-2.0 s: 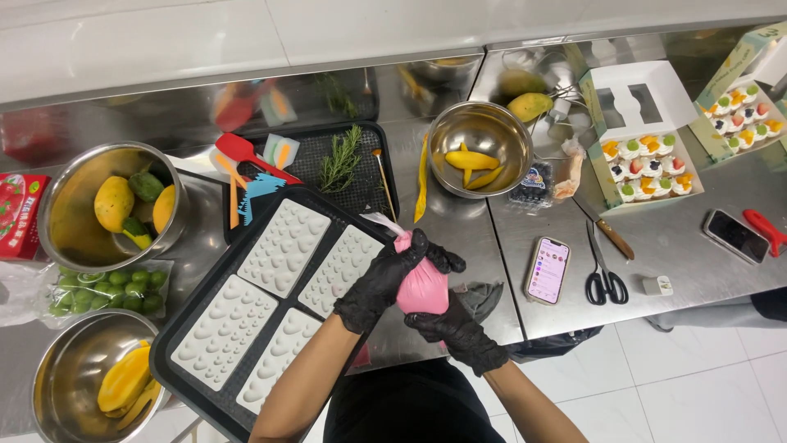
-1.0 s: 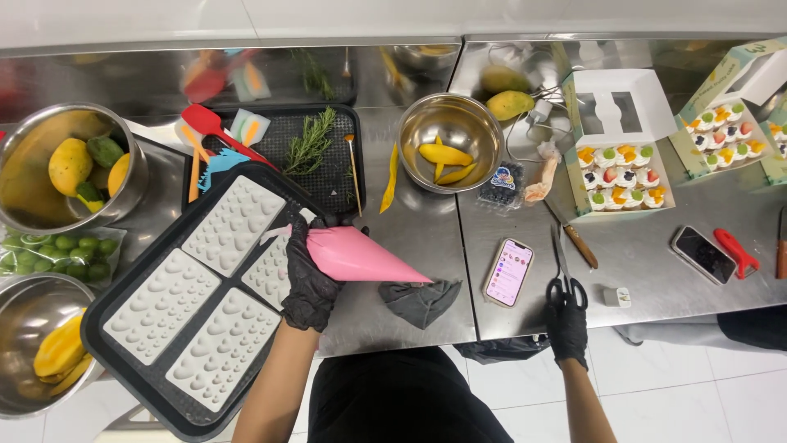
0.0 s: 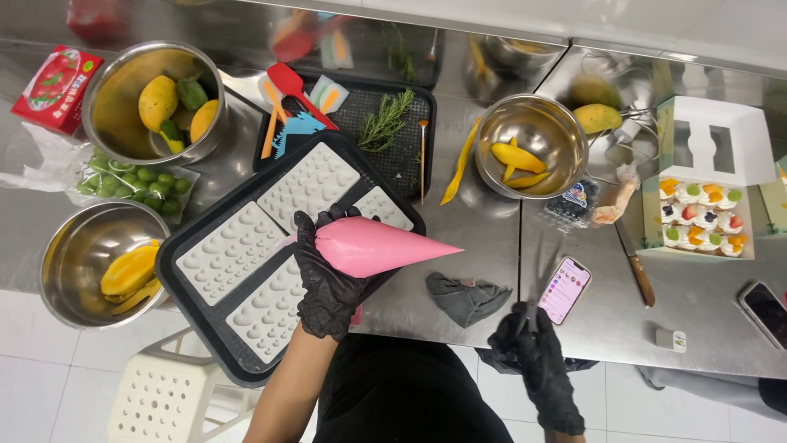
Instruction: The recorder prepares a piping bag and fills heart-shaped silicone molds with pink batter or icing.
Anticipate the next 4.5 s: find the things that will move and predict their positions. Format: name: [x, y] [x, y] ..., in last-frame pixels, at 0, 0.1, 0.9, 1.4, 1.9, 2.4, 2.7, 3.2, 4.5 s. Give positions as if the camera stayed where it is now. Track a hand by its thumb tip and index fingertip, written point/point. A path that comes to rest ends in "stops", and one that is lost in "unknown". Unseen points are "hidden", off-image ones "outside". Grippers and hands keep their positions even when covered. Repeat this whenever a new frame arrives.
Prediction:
pink piping bag: [371, 246] [364, 249] [302, 273] [301, 275] [300, 274] [315, 270] [276, 271] [285, 265] [368, 237]
black-handled scissors: [532, 302] [489, 296] [415, 289] [424, 290] [426, 289] [436, 293] [479, 289] [493, 317] [493, 317]
black tray with four white heart molds: [293, 250] [293, 250] [293, 250] [293, 250] [293, 250] [293, 250] [293, 250] [293, 250] [270, 258]
left hand: [297, 215]/[330, 213] [288, 216]/[322, 213] [210, 258]/[246, 239] [207, 261]/[255, 240] [206, 263]/[253, 244] [236, 251]/[264, 240] [202, 254]/[221, 252] [250, 232]/[276, 240] [235, 275]/[170, 248]
right hand: [521, 331]/[517, 308] [481, 332]/[481, 297] [408, 324]/[408, 279] [429, 293]/[410, 278] [433, 295]/[414, 285] [444, 301]/[426, 285] [461, 309]/[471, 288] [436, 275]/[438, 255] [394, 199]/[379, 206]

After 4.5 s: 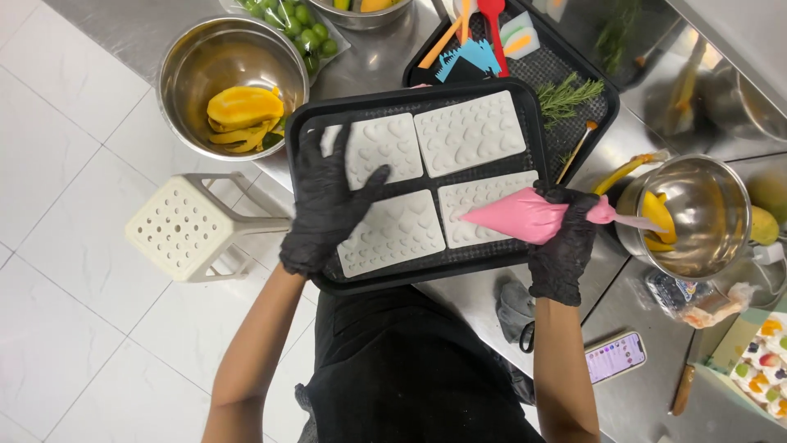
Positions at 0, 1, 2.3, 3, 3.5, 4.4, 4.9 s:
pink piping bag: [525, 215] [506, 219] [500, 220] [500, 216] [502, 221] [503, 225] [521, 221]
left hand: [389, 183]/[349, 122] [316, 208]/[295, 191] [311, 203]/[289, 190] stops
right hand: [588, 197]/[554, 192] [557, 208]/[536, 210] [551, 207]/[521, 213] [539, 205]/[519, 209] [541, 213]/[522, 215] [552, 214]/[526, 218] [586, 213]/[563, 212]

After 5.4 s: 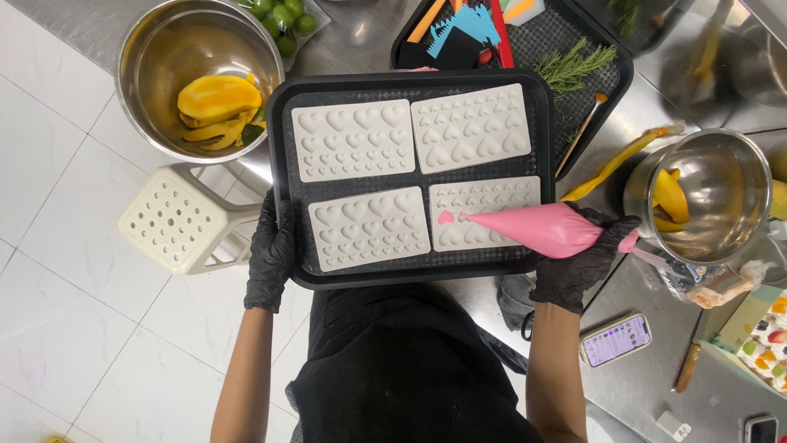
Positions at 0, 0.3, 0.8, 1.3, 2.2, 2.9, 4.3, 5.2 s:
pink piping bag: [547, 229] [534, 232] [526, 234] [525, 238] [526, 239] [530, 239] [526, 240] [569, 238]
right hand: [632, 224]/[612, 198] [607, 228]/[579, 225] [594, 230]/[564, 226] [585, 235]/[553, 229] [582, 234]/[557, 230] [584, 234]/[559, 230] [587, 239]/[563, 233] [643, 234]/[617, 226]

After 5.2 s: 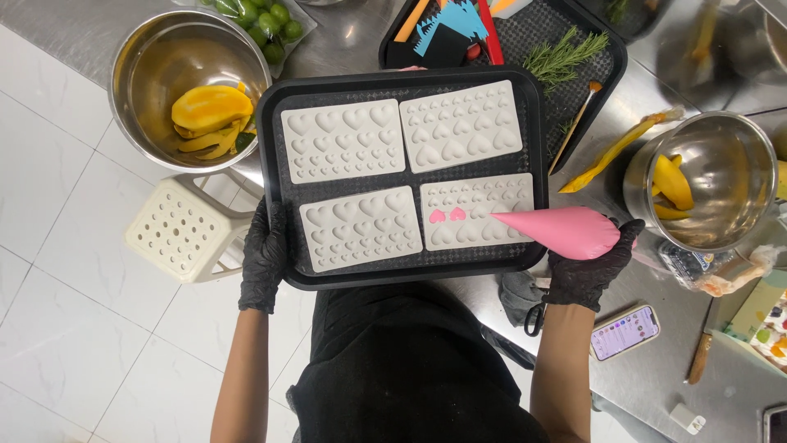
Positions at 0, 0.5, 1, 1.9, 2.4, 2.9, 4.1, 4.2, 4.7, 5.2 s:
pink piping bag: [568, 231] [544, 234] [540, 237] [539, 234] [538, 236] [542, 240] [571, 240] [573, 244] [566, 246] [550, 248]
left hand: [278, 204]/[274, 195] [275, 204]/[274, 194] [274, 204]/[275, 193] [273, 203]/[274, 193] [272, 203]/[273, 194] [272, 204]/[272, 196] [266, 207]/[263, 195] [257, 212]/[257, 201] [253, 242]/[276, 231] [231, 241]/[269, 222]
right hand: [643, 224]/[616, 217] [625, 232]/[610, 226] [606, 233]/[584, 229] [601, 228]/[575, 219] [599, 231]/[574, 223] [601, 234]/[575, 227] [638, 233]/[608, 234] [639, 237]/[608, 239] [651, 251]/[643, 220] [621, 249]/[591, 238]

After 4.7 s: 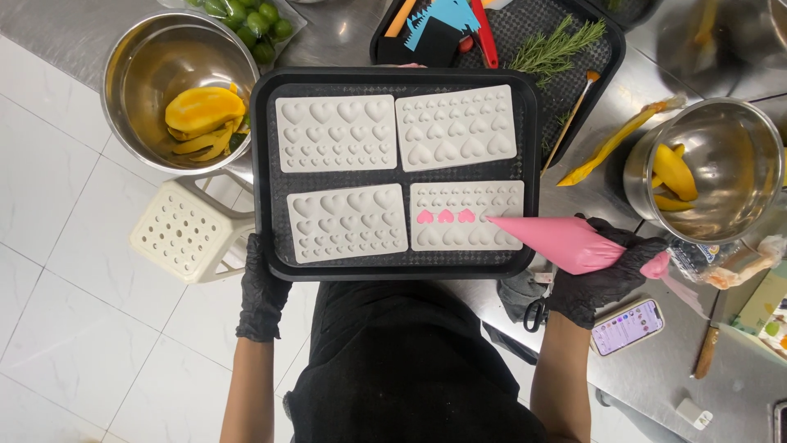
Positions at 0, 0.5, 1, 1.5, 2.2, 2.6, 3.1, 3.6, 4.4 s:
pink piping bag: [568, 242] [551, 245] [549, 247] [550, 245] [549, 249] [549, 251] [560, 248] [574, 252] [568, 253]
left hand: [252, 240]/[276, 228] [229, 238]/[268, 219] [239, 248]/[266, 226] [239, 247]/[265, 225] stops
right hand: [656, 248]/[649, 215] [624, 246]/[594, 234] [616, 245]/[591, 240] [618, 242]/[589, 237] [617, 245]/[587, 240] [617, 248]/[587, 244] [627, 247]/[609, 238] [654, 258]/[643, 235] [642, 255]/[608, 245]

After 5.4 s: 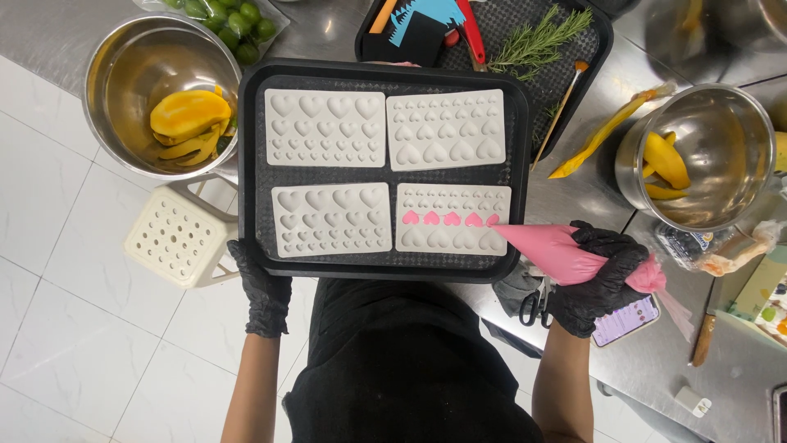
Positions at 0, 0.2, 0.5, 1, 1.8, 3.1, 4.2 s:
pink piping bag: [564, 252] [566, 248] [565, 249] [565, 245] [567, 254] [590, 243] [571, 242]
right hand: [635, 251]/[602, 244] [635, 248]/[604, 241] [633, 248]/[602, 240] [634, 245]/[605, 236] [634, 253]/[603, 247] [668, 250]/[645, 236] [643, 239]/[614, 230]

